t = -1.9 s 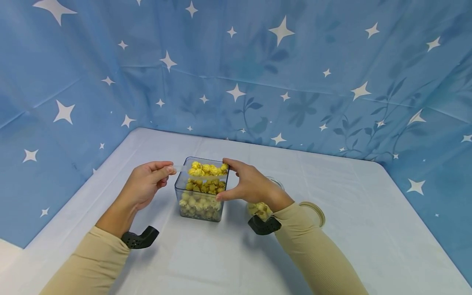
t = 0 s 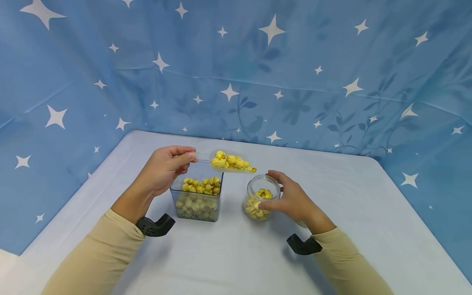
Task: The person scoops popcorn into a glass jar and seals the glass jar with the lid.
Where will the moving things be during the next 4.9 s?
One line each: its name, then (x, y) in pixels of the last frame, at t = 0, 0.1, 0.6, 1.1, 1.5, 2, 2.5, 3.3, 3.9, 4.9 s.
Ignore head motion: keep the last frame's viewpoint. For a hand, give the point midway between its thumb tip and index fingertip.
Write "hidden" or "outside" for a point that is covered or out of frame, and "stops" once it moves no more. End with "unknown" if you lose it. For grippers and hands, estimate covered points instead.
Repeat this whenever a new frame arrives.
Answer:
clear plastic scoop: (225, 161) (229, 162) (243, 170) (247, 173) (244, 169) (240, 166) (217, 160) (183, 169) (197, 187) (193, 187)
left hand: (197, 153) (201, 153) (222, 157) (229, 155) (229, 153) (222, 151) (195, 141) (172, 142) (192, 168) (184, 168)
right hand: (266, 188) (266, 189) (267, 189) (267, 189) (267, 189) (267, 189) (266, 181) (218, 177) stops

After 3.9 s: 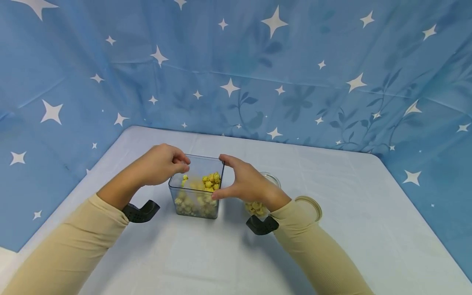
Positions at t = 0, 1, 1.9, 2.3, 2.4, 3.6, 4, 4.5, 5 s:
clear plastic scoop: (196, 185) (193, 185) (192, 181) (188, 179) (189, 179) (188, 179) (190, 180) (192, 172) (189, 169)
left hand: (192, 166) (184, 165) (178, 163) (168, 159) (167, 159) (166, 162) (172, 163) (172, 153) (178, 148)

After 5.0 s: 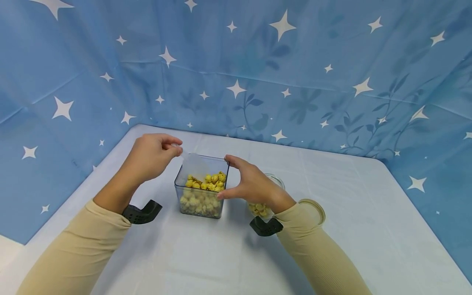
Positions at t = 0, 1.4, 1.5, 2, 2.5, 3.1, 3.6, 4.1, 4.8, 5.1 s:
clear plastic scoop: (195, 168) (206, 178) (205, 178) (205, 174) (205, 170) (203, 165) (204, 166) (201, 163) (198, 158) (198, 157)
left hand: (185, 147) (196, 159) (195, 159) (185, 154) (180, 151) (176, 149) (176, 151) (172, 149) (169, 146) (168, 146)

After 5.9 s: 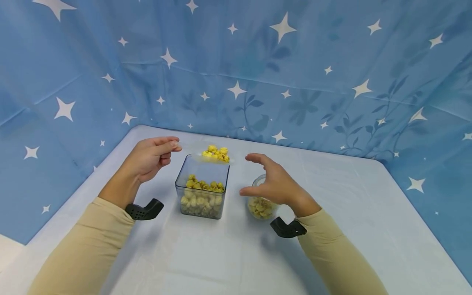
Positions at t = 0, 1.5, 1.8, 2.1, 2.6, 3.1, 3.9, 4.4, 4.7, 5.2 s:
clear plastic scoop: (210, 155) (245, 165) (247, 166) (248, 164) (234, 157) (212, 155) (205, 176) stops
left hand: (181, 141) (231, 143) (234, 143) (234, 142) (215, 135) (189, 132) (187, 155) (191, 156) (196, 147) (257, 168)
right hand: (246, 173) (273, 188) (274, 188) (274, 188) (274, 188) (274, 189) (274, 189) (277, 189) (289, 189) (316, 198)

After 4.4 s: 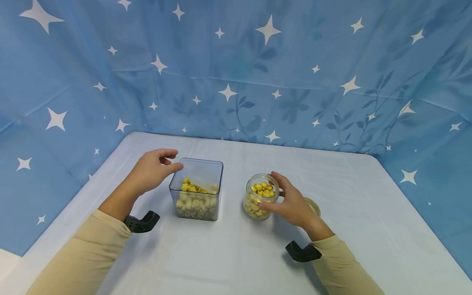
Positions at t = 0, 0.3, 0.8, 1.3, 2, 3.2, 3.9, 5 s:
round beige jar lid: (307, 210) (307, 210) (307, 210) (305, 210) (293, 203) (264, 183) stops
left hand: (183, 159) (187, 149) (247, 167) (270, 182) (268, 187) (267, 187) (268, 183) (272, 182)
right hand: (270, 188) (281, 187) (309, 195) (309, 207) (297, 201) (263, 180) (275, 181) (269, 190)

